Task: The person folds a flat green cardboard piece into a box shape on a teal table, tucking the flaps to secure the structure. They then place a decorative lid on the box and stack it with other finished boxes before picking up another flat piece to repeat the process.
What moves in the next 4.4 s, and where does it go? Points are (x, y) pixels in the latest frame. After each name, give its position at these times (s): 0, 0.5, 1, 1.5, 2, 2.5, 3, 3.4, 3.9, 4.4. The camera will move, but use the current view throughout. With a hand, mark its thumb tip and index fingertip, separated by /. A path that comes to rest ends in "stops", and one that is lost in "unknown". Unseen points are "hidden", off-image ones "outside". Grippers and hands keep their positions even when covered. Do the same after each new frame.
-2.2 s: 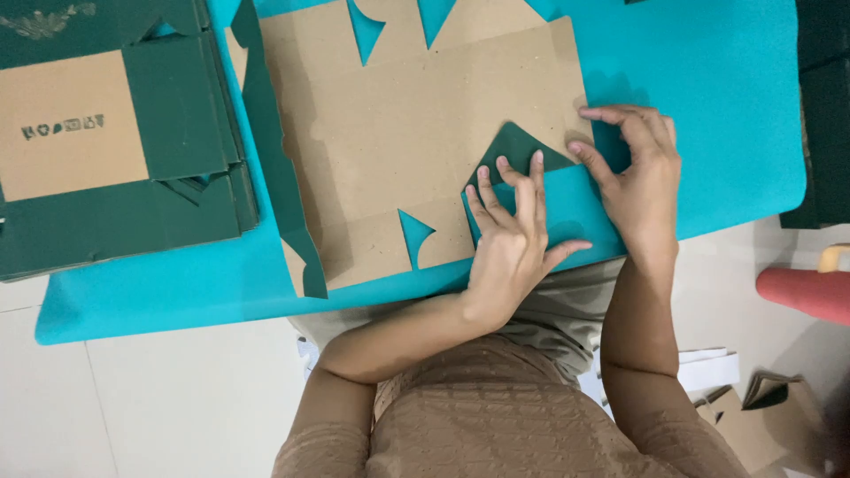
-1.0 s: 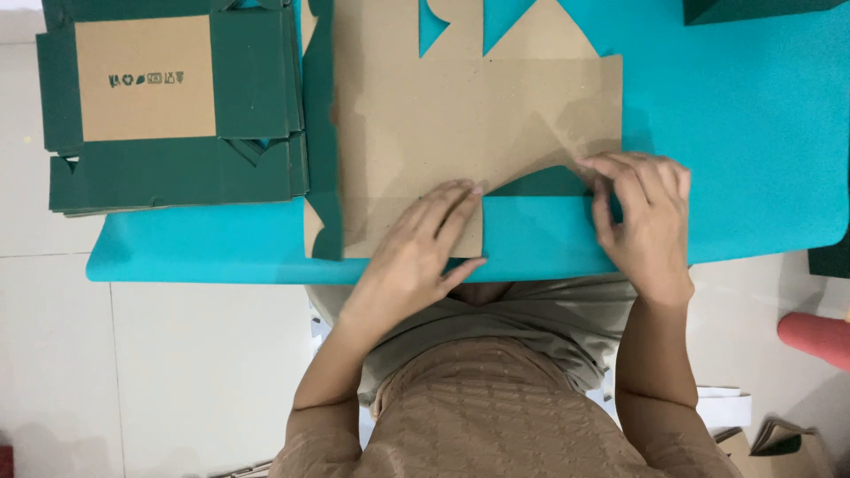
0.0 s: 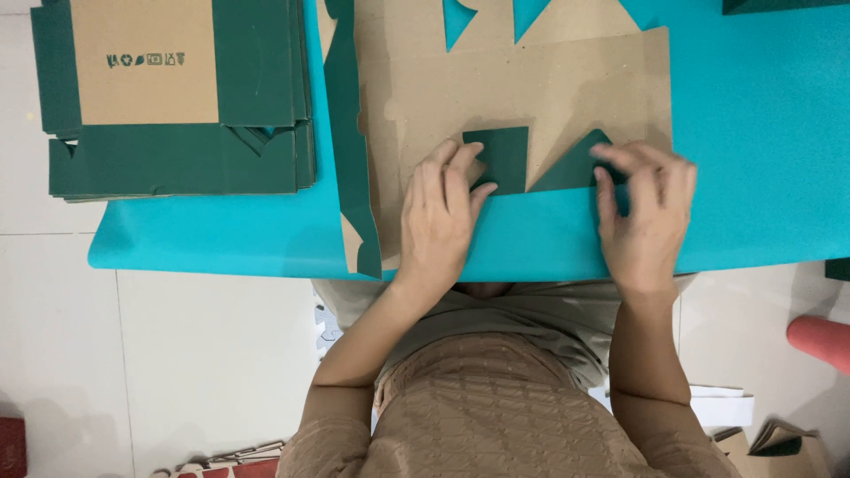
green and brown cardboard box: (494, 122) (498, 120) (496, 120) (467, 122) (490, 117) (495, 115) (498, 118) (496, 116) (492, 117) (488, 112)
left hand: (495, 177)/(475, 142) (536, 248)/(506, 183) (525, 265)/(499, 182) (431, 278)/(377, 174) (402, 196)/(373, 183) (389, 173)/(411, 131) (520, 268)/(484, 168) (511, 266)/(460, 177) (466, 244)/(406, 181) (347, 268)/(332, 201)
right hand: (600, 169)/(600, 148) (572, 193)/(529, 194) (557, 218)/(524, 192) (539, 211)/(526, 184) (567, 214)/(559, 180) (562, 204)/(570, 169) (538, 179)/(596, 123) (537, 177)/(582, 124) (538, 176)/(577, 129) (534, 174)/(569, 129)

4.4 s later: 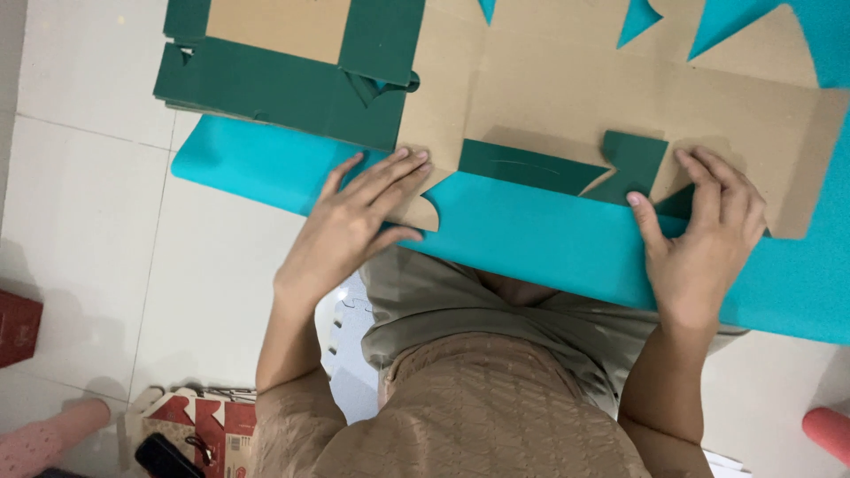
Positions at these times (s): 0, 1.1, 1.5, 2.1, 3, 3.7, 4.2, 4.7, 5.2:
green and brown cardboard box: (614, 117) (614, 120) (615, 117) (620, 117) (693, 144) (656, 100) (601, 103) (568, 78) (571, 72)
left hand: (421, 236)/(432, 167) (474, 209)/(446, 150) (473, 211)/(424, 141) (489, 185)/(459, 123) (621, 178)/(643, 124) (532, 209)/(534, 207) (449, 22)/(461, 44) unknown
right hand: (632, 191)/(684, 155) (633, 193)/(683, 158) (636, 190)/(684, 156) (654, 198)/(684, 182) outside (795, 283)/(843, 253) (726, 189)/(766, 140) (693, 230)/(757, 152) (757, 168)/(788, 153)

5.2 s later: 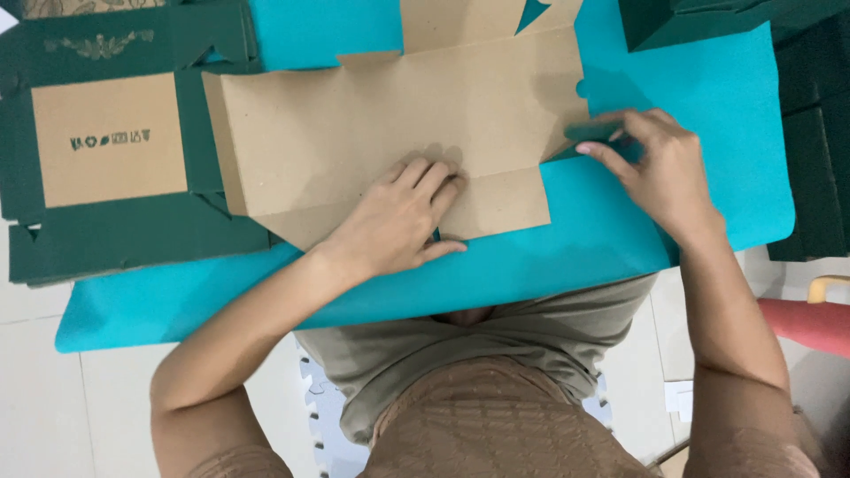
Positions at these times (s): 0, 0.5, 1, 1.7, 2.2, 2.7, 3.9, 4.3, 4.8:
left hand: (468, 253)/(458, 177) (469, 248)/(463, 177) (469, 247)/(463, 176) (465, 224)/(456, 178) (431, 154)/(434, 111) (534, 230)/(508, 158) (456, 225)/(419, 181) (442, 237)/(395, 183) (285, 200)/(273, 197)
right hand: (585, 150)/(602, 131) (575, 140)/(578, 106) (553, 195)/(558, 143) (558, 196)/(566, 141) (518, 210)/(521, 160) (532, 193)/(517, 161) (530, 199)/(514, 163) stops

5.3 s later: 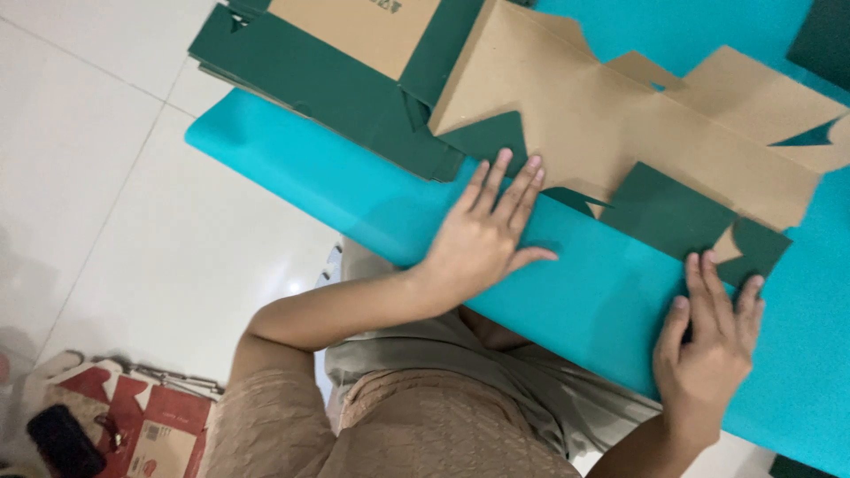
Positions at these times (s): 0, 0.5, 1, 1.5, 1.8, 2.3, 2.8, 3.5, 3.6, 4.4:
green and brown cardboard box: (624, 143) (634, 155) (648, 151) (641, 143) (642, 144) (645, 144) (639, 144) (636, 144) (636, 143) (659, 155)
left hand: (555, 253)/(543, 171) (530, 233)/(513, 156) (531, 155)/(506, 138) (702, 226)/(677, 207) (683, 236)/(671, 228) (669, 233)/(623, 238) (669, 231)/(625, 236) (667, 236)/(622, 240) (670, 237)/(627, 240) (587, 217)/(583, 210)
right hand: (687, 298)/(693, 258) (686, 300)/(694, 259) (689, 300)/(700, 261) (787, 295)/(806, 288) (796, 297)/(798, 295) (797, 280)/(797, 277) (772, 274)/(768, 270) (741, 250)/(726, 242) (740, 251)/(728, 241) (741, 268)/(719, 244)

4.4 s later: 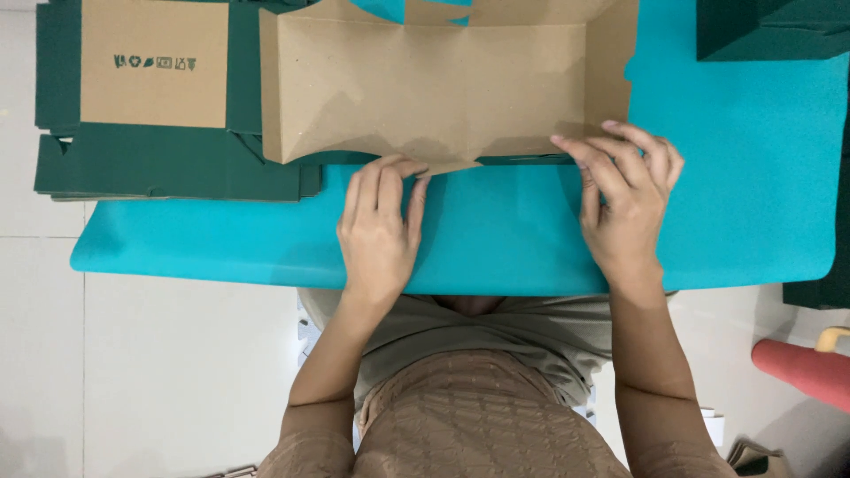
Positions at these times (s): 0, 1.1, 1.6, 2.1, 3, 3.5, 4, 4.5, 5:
green and brown cardboard box: (458, 90) (462, 95) (468, 93) (479, 91) (480, 69) (534, 105) (529, 102) stops
left hand: (425, 175)/(420, 170) (469, 154)/(493, 147) (479, 164)/(505, 160) (498, 170)/(513, 164) (469, 201)/(433, 135) (416, 62)/(439, 33) (472, 220)/(466, 185) (461, 186)/(447, 178) (467, 188)/(453, 176)
right hand: (586, 153)/(558, 141) (554, 165)/(551, 170) (553, 168)/(545, 169) (553, 167)/(545, 169) (629, 100)/(596, 83) (455, 268)/(462, 213) (522, 201)/(530, 177) (586, 170)/(586, 172) (590, 184)/(586, 186)

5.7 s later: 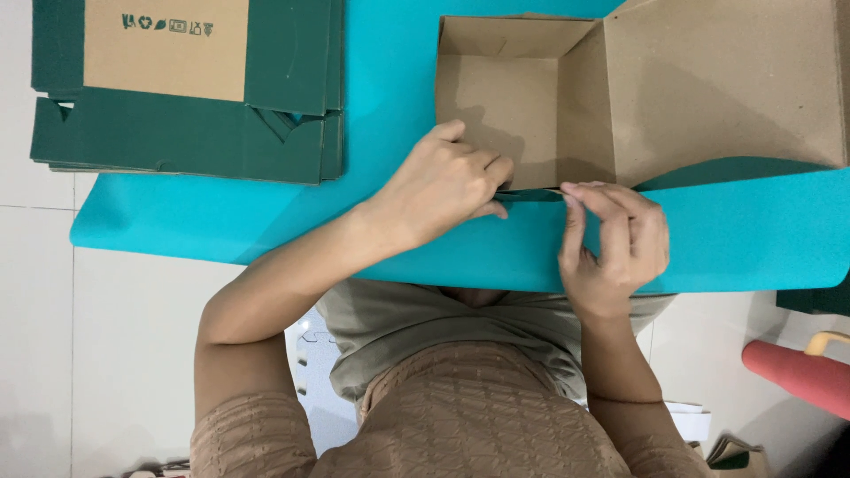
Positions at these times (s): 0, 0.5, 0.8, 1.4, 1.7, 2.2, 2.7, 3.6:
left hand: (495, 217)/(493, 176) (495, 222)/(498, 175) (494, 225)/(504, 173) (486, 218)/(481, 207) (471, 214)/(465, 213) (473, 204)/(467, 207) (483, 195)/(498, 195) (466, 206)/(456, 148)
right hand: (570, 186)/(572, 188) (554, 183)/(548, 188) (541, 190)/(538, 176) (536, 201)/(519, 173) (542, 198)/(537, 187) (543, 201)/(530, 194) (535, 200)/(515, 186) (632, 158)/(594, 167)

